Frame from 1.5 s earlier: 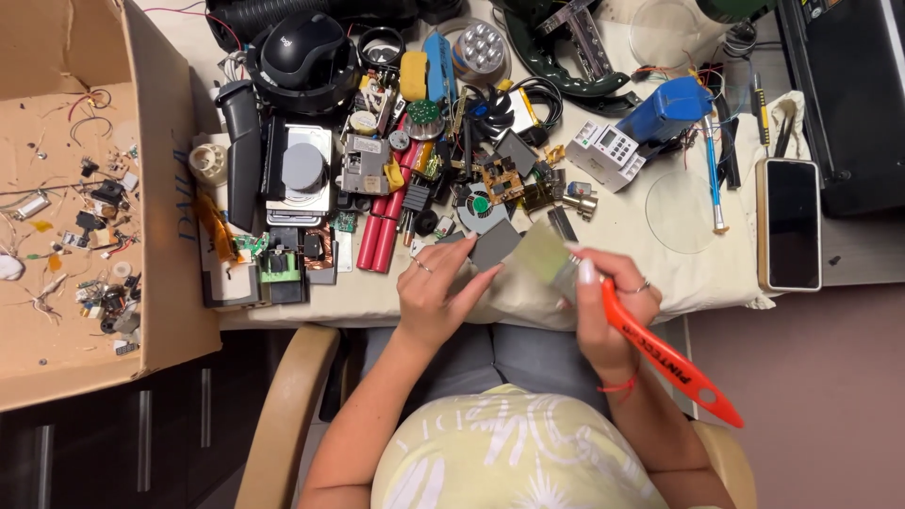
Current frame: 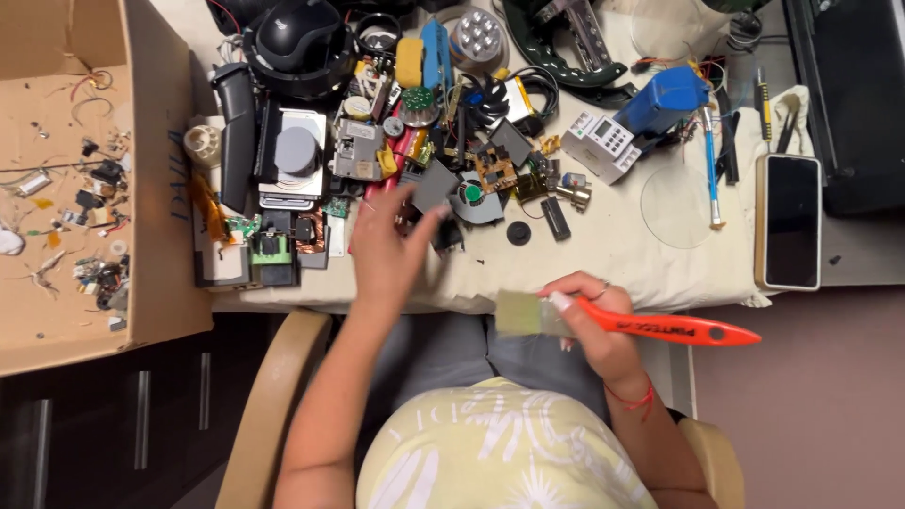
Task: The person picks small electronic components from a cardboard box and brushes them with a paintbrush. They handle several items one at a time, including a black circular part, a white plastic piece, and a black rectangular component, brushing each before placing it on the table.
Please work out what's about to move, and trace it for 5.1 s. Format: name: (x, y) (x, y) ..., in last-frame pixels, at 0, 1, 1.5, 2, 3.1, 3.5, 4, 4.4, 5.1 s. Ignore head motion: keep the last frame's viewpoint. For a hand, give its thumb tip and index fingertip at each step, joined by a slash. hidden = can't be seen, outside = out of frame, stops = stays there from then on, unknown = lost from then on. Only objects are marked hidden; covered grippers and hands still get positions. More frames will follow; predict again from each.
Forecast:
orange-handled paintbrush: (622, 322) (701, 318) (701, 304) (643, 342) (668, 343) (669, 311) (666, 332) (683, 313) (682, 344)
flat gray rectangular plate: (434, 185) (416, 170) stops
long narrow black component: (556, 218) (556, 218) (551, 255) (533, 244) (540, 290) stops
left hand: (450, 213)/(414, 187) (584, 284)/(580, 208) (552, 283)/(539, 214) (514, 257)/(525, 223) (537, 333)/(527, 242) (537, 344)/(530, 250) (529, 341)/(520, 241) (530, 338)/(517, 243) (543, 327)/(550, 273)
right hand: (560, 300)/(540, 296) (634, 299)/(629, 276) (613, 307)/(599, 292) (549, 316)/(539, 292) (608, 300)/(606, 280) (605, 312)/(581, 293) (584, 324)/(566, 299) (613, 292)/(602, 269) (590, 299)/(573, 284)

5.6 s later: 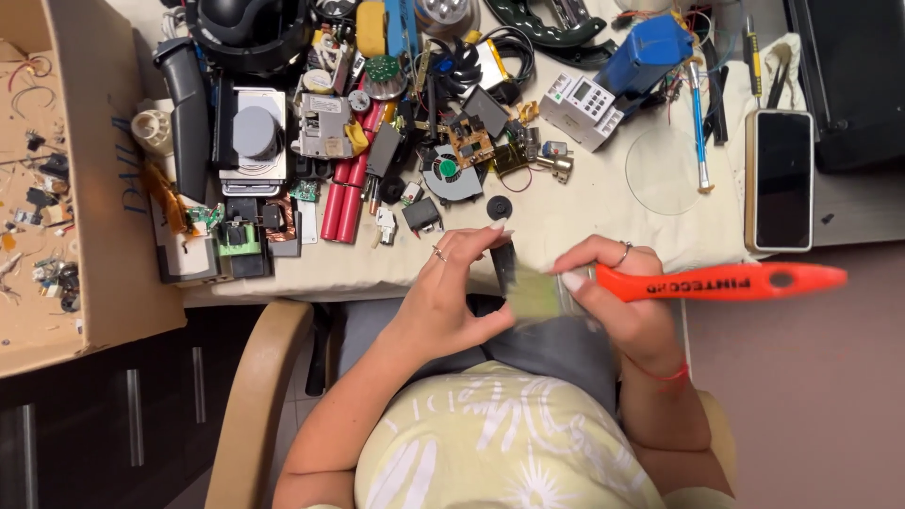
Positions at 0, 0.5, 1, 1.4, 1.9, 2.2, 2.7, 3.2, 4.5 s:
orange-handled paintbrush: (665, 286) (679, 285) (642, 270) (640, 261) (615, 222) (619, 224) (627, 222) (622, 222) (560, 239)
long narrow black component: (505, 264) (505, 256) (500, 248) (426, 205) (355, 99) (361, 91) stops
small dark rectangular block: (421, 213) (421, 213) (421, 213) (421, 213) (421, 213) (421, 213) (421, 213) (431, 209) (433, 242)
left hand: (514, 292)/(502, 224) (506, 279)/(504, 214) (503, 273)/(498, 216) (433, 214)/(400, 164) (351, 122)/(351, 56) (448, 170)/(454, 142) (517, 228)/(522, 208) (447, 224)/(422, 199) (423, 265)/(378, 229)
right hand: (567, 283)/(550, 275) (590, 263)/(571, 243) (556, 245)/(542, 235) (561, 248)/(547, 238) (572, 191)/(566, 184) (575, 189)/(570, 178) (587, 188)/(581, 178) (581, 190)/(577, 178) (497, 217)/(488, 200)

